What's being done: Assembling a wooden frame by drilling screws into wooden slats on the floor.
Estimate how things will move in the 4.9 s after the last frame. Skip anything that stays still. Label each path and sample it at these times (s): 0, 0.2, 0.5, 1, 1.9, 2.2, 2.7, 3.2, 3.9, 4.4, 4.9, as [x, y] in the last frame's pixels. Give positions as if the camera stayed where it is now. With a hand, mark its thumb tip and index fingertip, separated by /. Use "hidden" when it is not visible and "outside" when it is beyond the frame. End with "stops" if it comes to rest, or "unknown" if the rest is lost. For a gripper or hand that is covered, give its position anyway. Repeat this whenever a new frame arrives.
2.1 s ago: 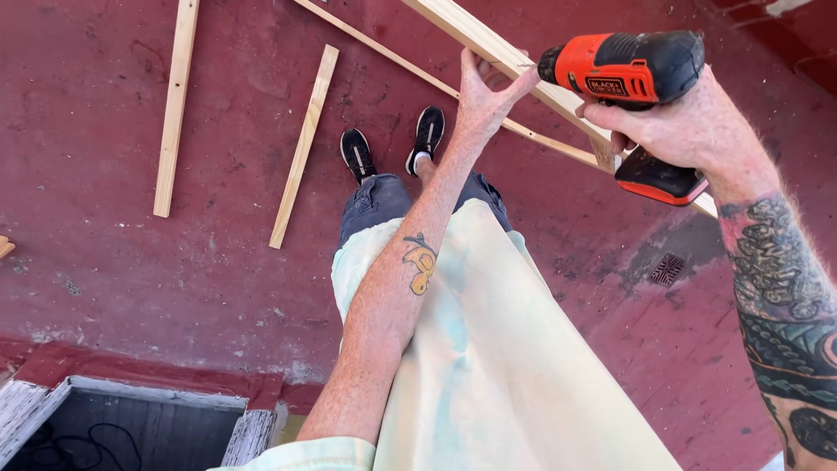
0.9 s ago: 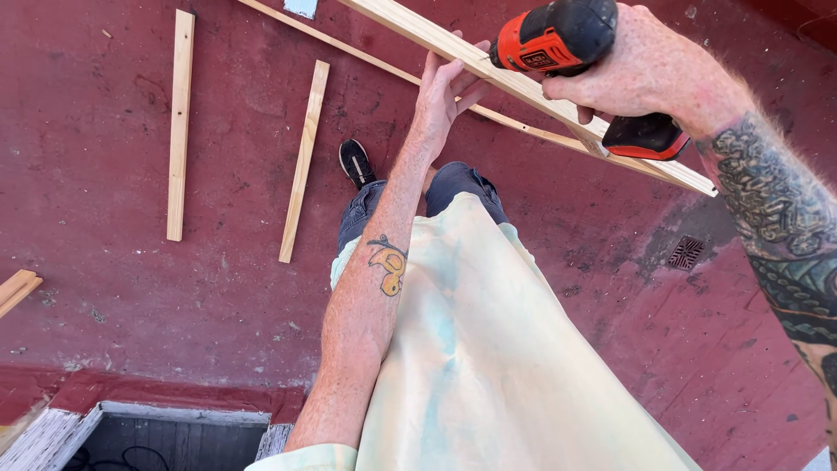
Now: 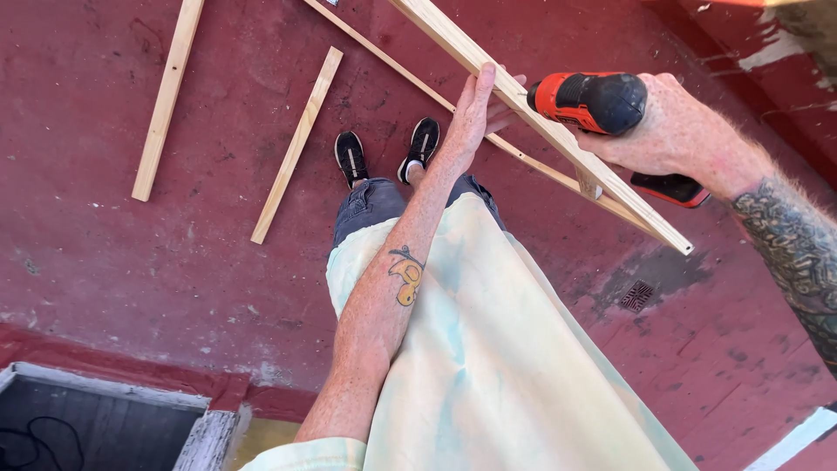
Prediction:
orange and black cordless drill: [599, 110] [605, 103] [603, 104] [609, 101] [616, 98] [612, 100] [611, 103] [604, 103] [594, 103] [591, 105] [600, 109]
right hand: [572, 130]/[560, 110] [594, 132]/[577, 108] [593, 131]/[570, 99] [598, 131]/[581, 104] [605, 129]/[587, 102] [604, 131]/[585, 104] [600, 134]/[601, 114] [597, 135]/[588, 116] [589, 129]/[575, 104] [588, 132]/[578, 109] [595, 137]/[574, 105]

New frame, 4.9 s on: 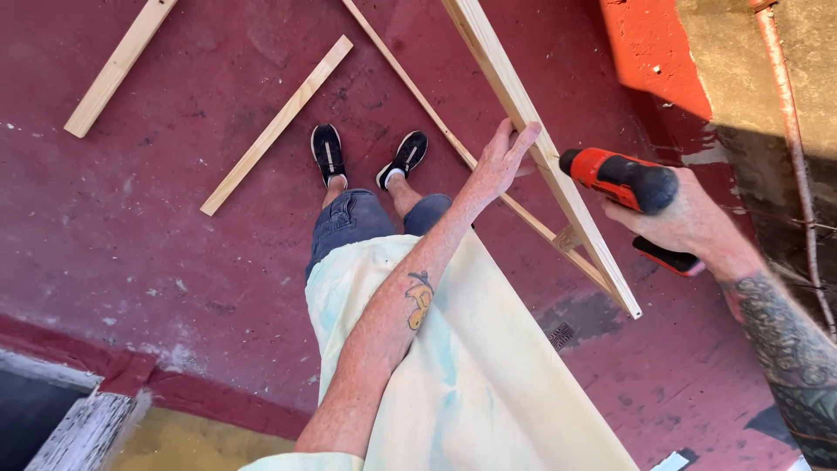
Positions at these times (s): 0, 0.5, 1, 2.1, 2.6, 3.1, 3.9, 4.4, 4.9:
orange and black cordless drill: [625, 186] [661, 214] [596, 214] [633, 130] outside outside outside outside outside
long wooden frame: [492, 60] [471, 31] outside outside outside outside outside outside outside
left hand: [535, 124]/[529, 117] [535, 137]/[526, 124] [431, 75]/[422, 65] outside outside outside outside outside outside
right hand: [616, 208]/[602, 175] [618, 214]/[624, 175] [561, 202]/[571, 190] [588, 126]/[580, 103] outside outside outside outside outside

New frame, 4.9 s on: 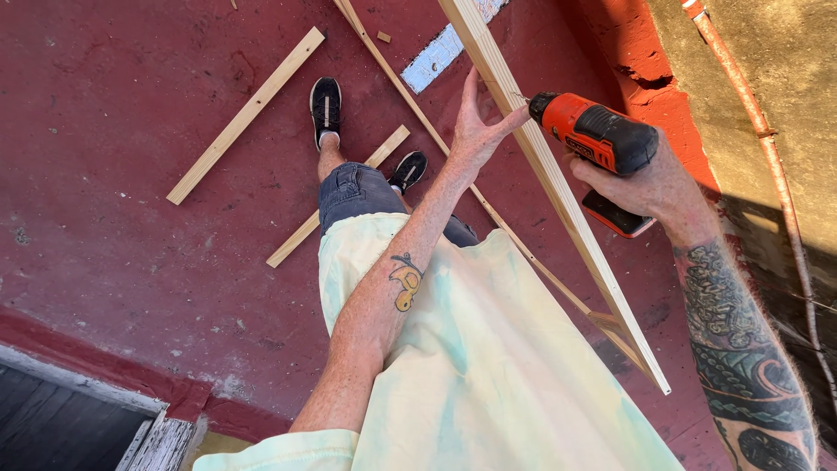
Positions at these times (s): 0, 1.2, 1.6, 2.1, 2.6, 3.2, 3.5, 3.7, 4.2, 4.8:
orange and black cordless drill: [600, 144] [582, 125] [582, 125] [584, 127] [581, 124] stops
left hand: [526, 111]/[480, 62] [515, 129]/[483, 87] [515, 129]/[483, 87] [517, 130]/[486, 86] [517, 128]/[487, 88] [514, 134]/[486, 93] stops
right hand: [578, 165]/[576, 137] [563, 152]/[555, 116] [570, 152]/[552, 117] [571, 151]/[551, 117] [564, 149]/[553, 115] [566, 154]/[558, 126] [565, 154]/[565, 127] [567, 152]/[555, 117] [562, 153]/[547, 112] [563, 153]/[547, 110]

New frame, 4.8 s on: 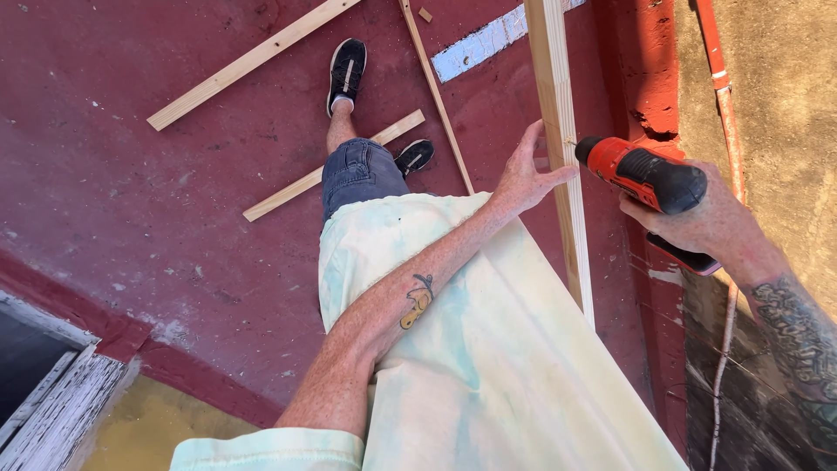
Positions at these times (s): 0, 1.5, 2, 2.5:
right hand: [628, 204]/[622, 158] [621, 202]/[630, 184] [618, 202]/[632, 193] [624, 197]/[641, 197]

